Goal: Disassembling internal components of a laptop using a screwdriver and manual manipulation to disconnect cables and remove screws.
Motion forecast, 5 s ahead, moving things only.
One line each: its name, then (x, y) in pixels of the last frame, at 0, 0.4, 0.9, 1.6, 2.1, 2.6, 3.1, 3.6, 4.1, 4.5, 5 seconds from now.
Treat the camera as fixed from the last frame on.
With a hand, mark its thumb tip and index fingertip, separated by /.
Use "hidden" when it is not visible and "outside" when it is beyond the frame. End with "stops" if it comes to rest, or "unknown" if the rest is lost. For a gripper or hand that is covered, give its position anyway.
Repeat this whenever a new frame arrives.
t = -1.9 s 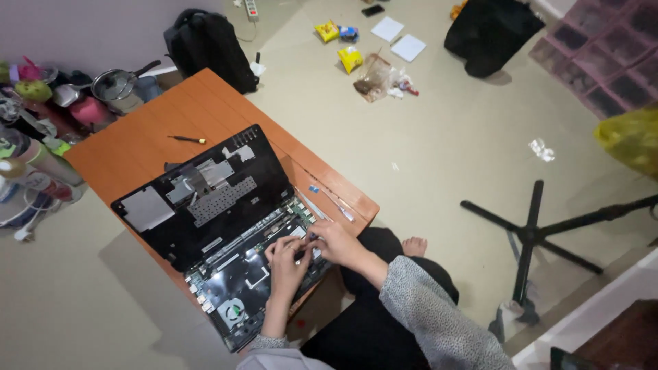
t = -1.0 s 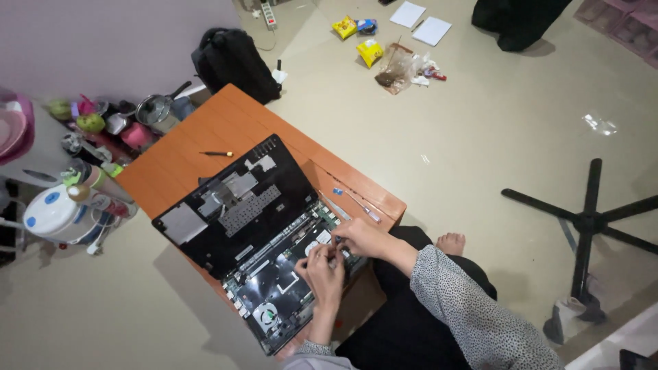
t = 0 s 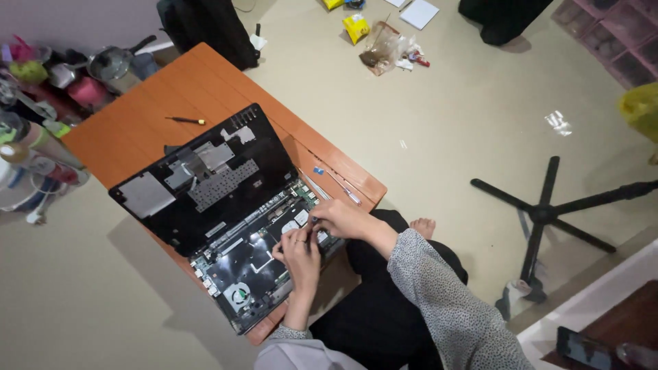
left hand: (315, 232)/(313, 230) (317, 232)/(312, 232) (317, 236)/(311, 231) (315, 234)/(306, 227) (315, 238)/(305, 233) (315, 238)/(306, 228) (313, 234)/(310, 224) (307, 241)/(307, 224) (298, 252)/(301, 230) (299, 251)/(302, 231) (317, 241)/(315, 232)
right hand: (316, 227)/(318, 227) (310, 231)/(318, 227) (307, 227)/(312, 223) (311, 230)/(310, 225) (311, 230)/(301, 222) (315, 227)/(302, 223) (312, 227)/(307, 222) (308, 223)/(313, 216) (313, 228)/(303, 217) (315, 229)/(306, 224) (313, 235)/(316, 225)

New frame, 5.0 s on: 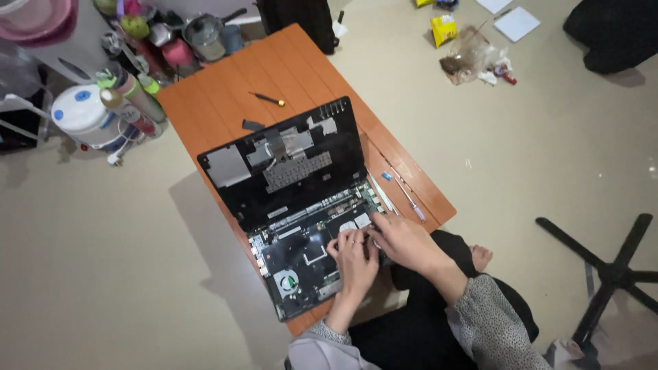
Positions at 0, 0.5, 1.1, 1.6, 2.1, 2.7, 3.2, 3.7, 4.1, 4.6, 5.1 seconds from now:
black precision screwdriver with blue cap: (371, 229) (377, 230) (382, 231) (382, 231) (378, 228) (383, 224) (379, 221) (377, 220) (375, 218) (378, 215) (377, 211)
left hand: (372, 242)/(372, 232) (376, 238)/(377, 232) (376, 239)/(377, 236) (377, 242)/(374, 238) (379, 242)/(372, 238) (384, 239)/(376, 237) (381, 239)/(372, 237) (380, 238)/(371, 236) (378, 237)/(369, 235) (380, 233)/(371, 232) (381, 230)/(372, 229)
right hand: (372, 234)/(377, 225) (382, 232)/(380, 221) (375, 234)/(390, 232) (381, 232)/(385, 228) (382, 236)/(385, 229) (449, 220)/(448, 207) (447, 278)/(437, 277) (483, 274)/(468, 272) (458, 275)/(443, 273) (474, 277)/(462, 275) (481, 273)/(466, 271)

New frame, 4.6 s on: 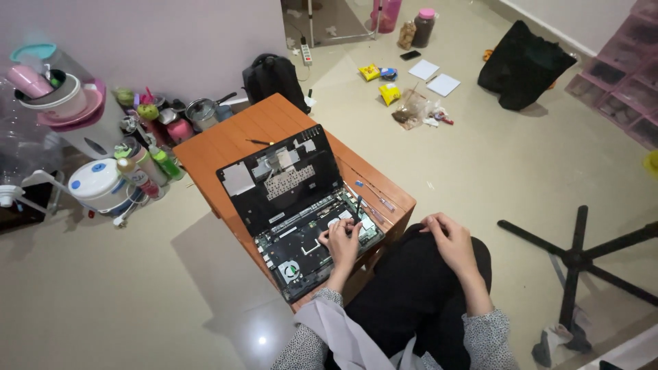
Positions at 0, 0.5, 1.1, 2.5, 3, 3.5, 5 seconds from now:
black precision screwdriver with blue cap: (358, 209) (357, 205) (359, 205) (353, 221) (349, 216) (365, 205) (361, 223)
left hand: (362, 222)/(355, 223) (362, 220)/(355, 220) (365, 220)/(357, 220) (358, 232)/(350, 233) (358, 228)/(350, 229) (353, 231)/(343, 221) (341, 244)/(342, 221)
right hand: (430, 220)/(422, 224) (433, 214)/(424, 219) (418, 214)/(410, 220) (384, 207)/(380, 204) (355, 227)/(351, 224) (363, 216)/(360, 211) (360, 230)/(356, 228)

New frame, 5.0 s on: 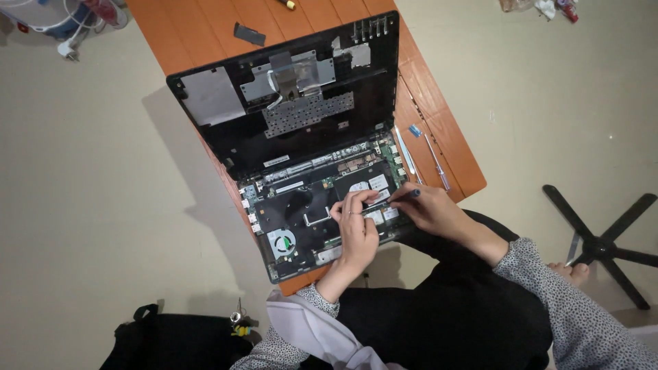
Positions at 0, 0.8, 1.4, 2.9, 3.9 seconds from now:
black precision screwdriver with blue cap: (404, 196) (403, 204) (405, 204) (411, 206) (398, 209)
left hand: (366, 220)/(379, 192) (367, 218)/(382, 194) (370, 218)/(382, 196) (372, 208)/(383, 197) (391, 214)/(388, 212)
right hand: (399, 207)/(394, 201) (397, 209)/(393, 203) (400, 210)/(394, 205) (406, 216)/(401, 210) (397, 220)/(401, 207)

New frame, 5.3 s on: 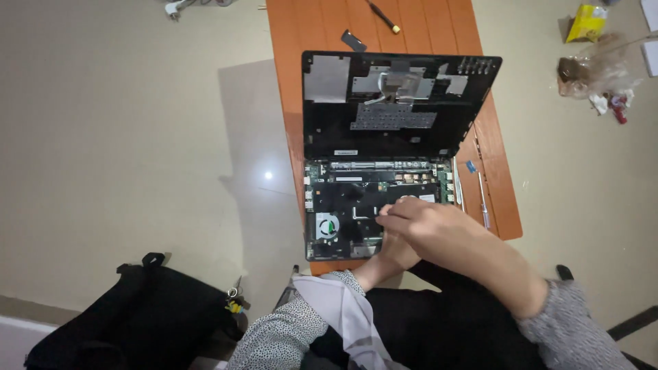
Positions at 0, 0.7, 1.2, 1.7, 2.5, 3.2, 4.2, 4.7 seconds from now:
left hand: (434, 232)/(430, 209) (428, 229)/(422, 219) (430, 230)/(422, 229) (430, 227)/(424, 227) (426, 228)/(423, 222) (434, 215)/(438, 197) (432, 212)/(434, 195) (428, 217)/(432, 200)
right hand: (402, 224)/(389, 224) (397, 207)/(393, 216) (384, 204)/(385, 208) (407, 194)/(414, 207) (411, 195)/(409, 196) (457, 128)/(445, 127) outside (431, 128)/(416, 121)

